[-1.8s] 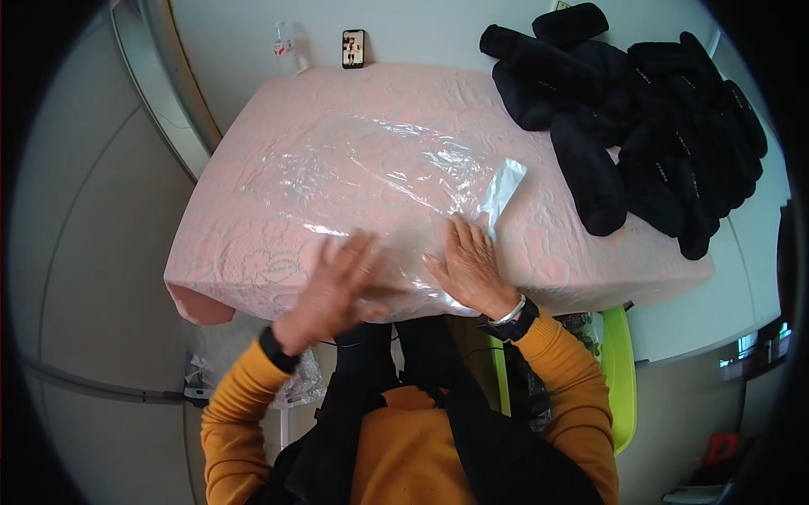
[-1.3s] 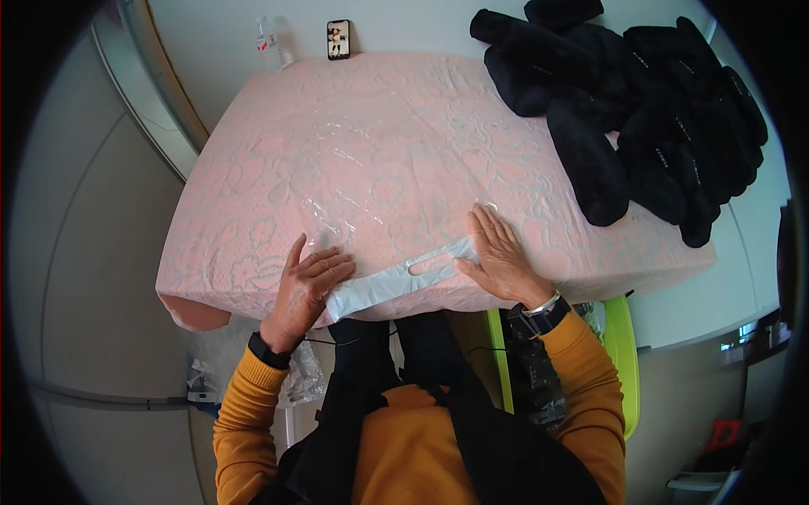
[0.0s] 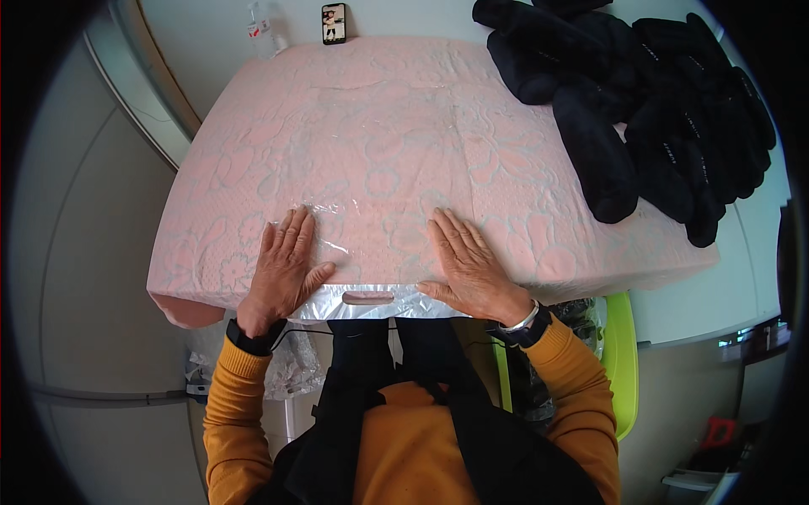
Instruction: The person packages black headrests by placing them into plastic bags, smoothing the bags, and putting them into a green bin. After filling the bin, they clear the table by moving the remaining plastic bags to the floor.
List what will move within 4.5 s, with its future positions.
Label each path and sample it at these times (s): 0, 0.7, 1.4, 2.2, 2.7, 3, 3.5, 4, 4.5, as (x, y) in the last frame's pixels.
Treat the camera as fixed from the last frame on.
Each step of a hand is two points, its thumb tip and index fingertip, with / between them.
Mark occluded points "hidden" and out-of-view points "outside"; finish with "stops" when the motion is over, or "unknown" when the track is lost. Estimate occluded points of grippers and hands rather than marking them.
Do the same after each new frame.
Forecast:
clear plastic bag with white handle strip: (379, 189) (392, 216) (412, 193) (408, 199) (401, 210) (406, 230) (397, 225) stops
left hand: (334, 271)/(309, 217) (411, 320)/(400, 242) (352, 293)/(335, 222) (347, 304)/(318, 230) (339, 317)/(306, 243) (362, 342)/(333, 248) (326, 288)/(307, 225) (408, 290)/(412, 218) (322, 253)/(302, 197)
right hand: (423, 289)/(438, 223) (413, 312)/(417, 241) (461, 284)/(483, 228) (449, 278)/(476, 219) (471, 293)/(501, 234) (450, 294)/(479, 225) (465, 275)/(486, 216) (444, 269)/(462, 207) (470, 265)/(486, 209)

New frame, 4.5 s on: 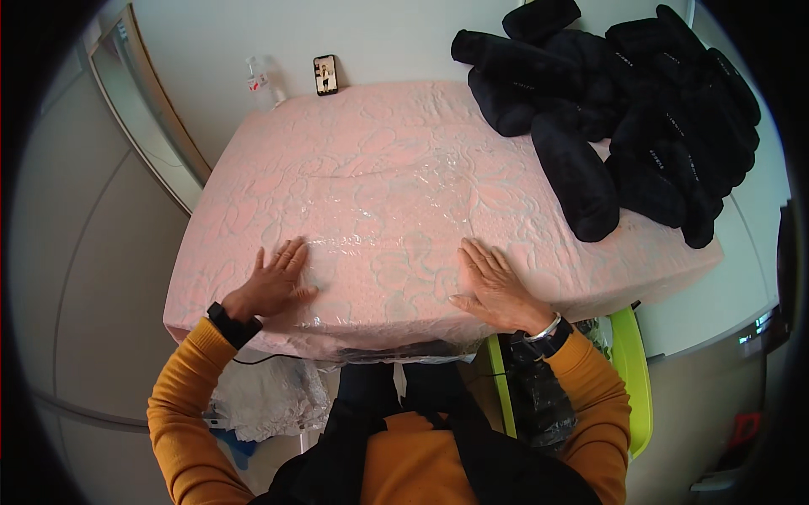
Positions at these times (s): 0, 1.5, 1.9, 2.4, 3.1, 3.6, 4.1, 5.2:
clear plastic bag with white handle strip: (386, 271) (380, 264) (366, 263) (356, 269) (351, 171) (365, 232) (356, 247) (371, 263)
left hand: (319, 294)/(301, 244) (357, 251)/(353, 206) (317, 237)/(302, 204) (402, 263)/(434, 229) (232, 79)/(224, 77) (288, 293)/(283, 285) (455, 309)/(445, 257) (305, 287)/(286, 251)
right hand: (455, 299)/(468, 245) (438, 236)/(438, 197) (470, 227)/(481, 197) (428, 263)/(437, 254) (524, 149)/(530, 142) (484, 306)/(477, 297) (434, 299)/(438, 253) (442, 312)/(454, 269)

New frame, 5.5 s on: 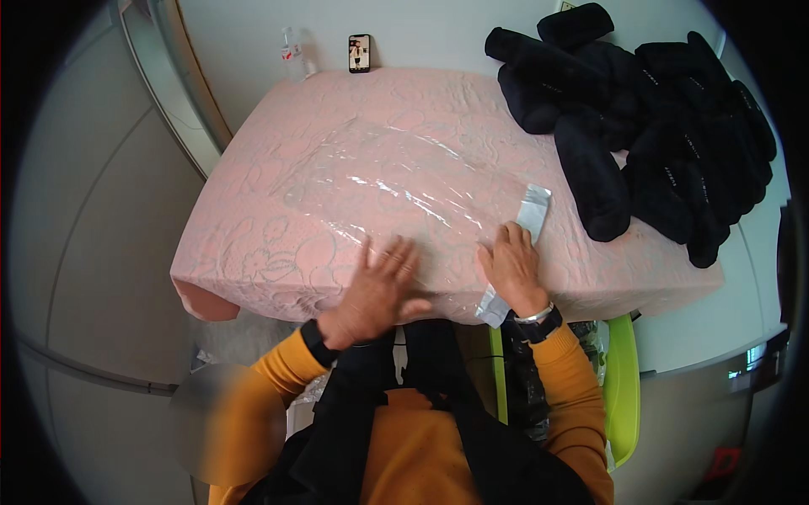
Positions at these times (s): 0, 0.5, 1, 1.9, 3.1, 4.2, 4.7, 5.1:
clear plastic bag with white handle strip: (411, 208) (391, 207) (395, 199) (390, 205) (406, 220) (402, 244) (405, 273) (401, 271)
left hand: (423, 302)/(415, 250) (377, 282)/(379, 246) (307, 265)/(320, 237) (364, 272)/(348, 229) (366, 263)/(349, 218) (404, 287)/(394, 235) (341, 309)/(323, 261) (347, 309)/(324, 262)
right hand: (476, 251)/(495, 236) (436, 292)/(429, 251) (467, 283)/(470, 254) (436, 295)/(446, 239) (434, 302)/(455, 230) (436, 288)/(450, 236) (461, 326)/(479, 274) (442, 290)/(447, 244)

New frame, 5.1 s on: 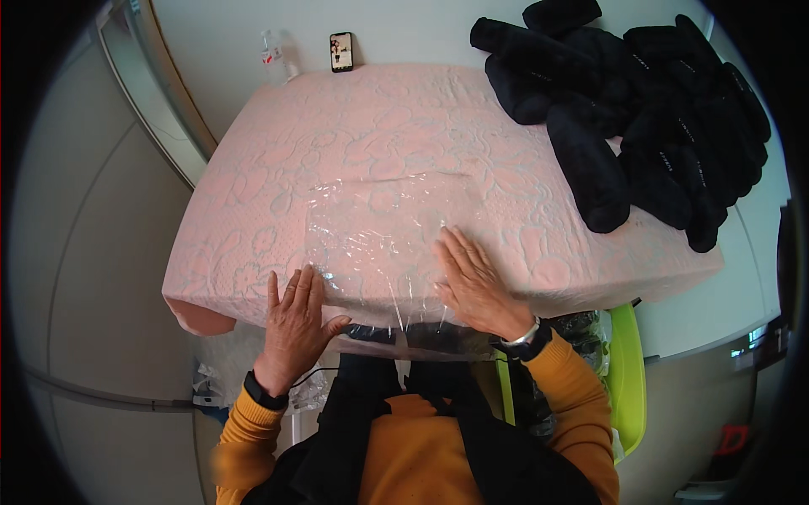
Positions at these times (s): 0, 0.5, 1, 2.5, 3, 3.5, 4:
clear plastic bag with white handle strip: (398, 275) (394, 273) (396, 275) (412, 275) (411, 283) (449, 236) (382, 142)
left hand: (344, 318)/(317, 271) (411, 292)/(400, 239) (335, 263)/(317, 227) (370, 265)/(371, 209) (368, 258)/(374, 199) (341, 199)/(340, 188) (285, 187)/(279, 190)
right hand: (441, 292)/(444, 245) (442, 302)/(449, 248) (480, 264)/(494, 216) (473, 327)/(471, 304) (503, 319)/(491, 277) (559, 216)/(565, 178) (511, 264)/(509, 251)

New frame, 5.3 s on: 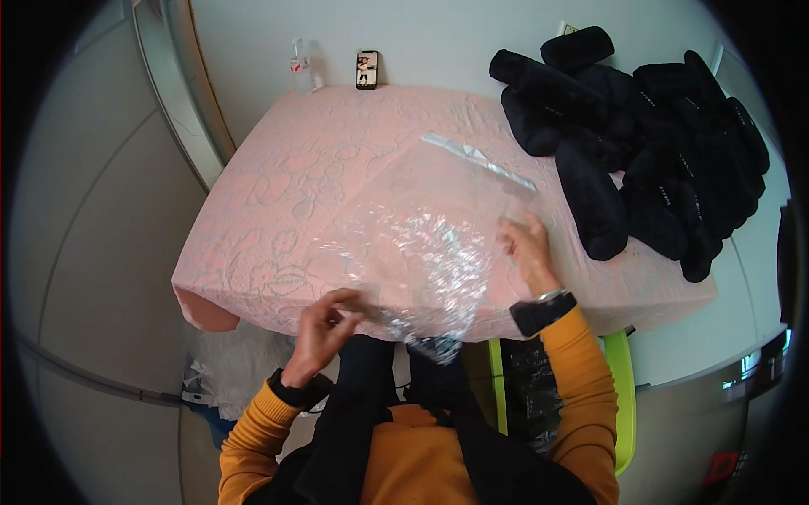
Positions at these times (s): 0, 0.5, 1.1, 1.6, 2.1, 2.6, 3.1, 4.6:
clear plastic bag with white handle strip: (430, 234) (436, 218) (416, 224) (428, 218) (427, 203) (416, 218) (421, 219) (420, 225)
left hand: (357, 318)/(353, 294) (411, 334)/(404, 284) (437, 317)/(444, 283) (427, 295)/(423, 261) (407, 286)/(385, 239) (395, 286)/(396, 245) (402, 299)/(394, 243) (356, 271)/(337, 229)
right hand: (498, 230)/(503, 214) (431, 321)/(439, 282) (443, 306)/(449, 280) (429, 286)/(438, 248) (460, 283)/(488, 246) (426, 285)/(445, 241) (458, 275)/(486, 246) (471, 320)/(500, 260)

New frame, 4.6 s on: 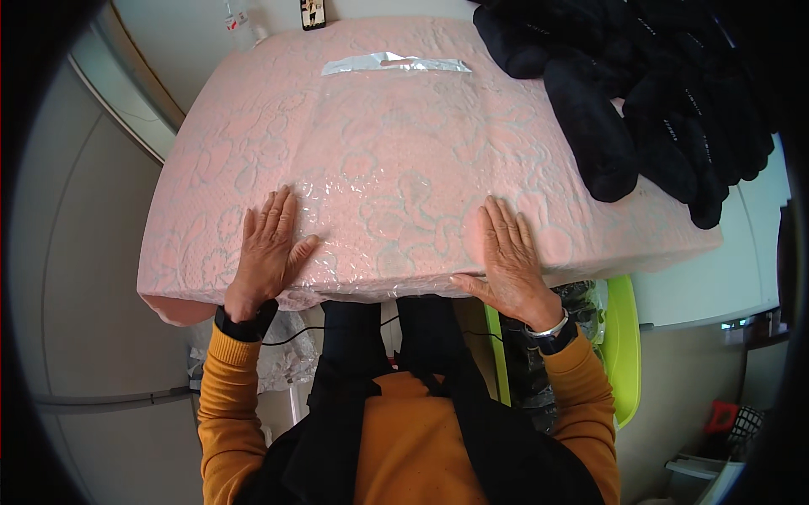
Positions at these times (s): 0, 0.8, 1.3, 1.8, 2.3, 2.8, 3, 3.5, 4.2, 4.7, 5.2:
black headrest with white lettering: (590, 130) (590, 130) (596, 129) (571, 135) (545, 151) (567, 167) (551, 143) (447, 203) (402, 215) (414, 202) (416, 207)
left hand: (317, 239)/(290, 194) (345, 262)/(343, 227) (311, 246)/(311, 228) (314, 245)/(309, 228) (316, 244)/(310, 225) (363, 288)/(340, 241) (433, 329)/(415, 243) (360, 292)/(345, 204) (325, 226)/(300, 165) (358, 274)/(355, 158) (338, 276)/(333, 169)
right hand: (458, 281)/(487, 209) (481, 244)/(478, 232) (593, 154)/(637, 136) (571, 164)/(593, 139) (550, 178)/(592, 155) (565, 217)/(585, 195) (521, 255)/(565, 212) (559, 254)/(597, 192) (493, 199)/(521, 150) (465, 224)/(481, 142) (482, 208)/(495, 164)

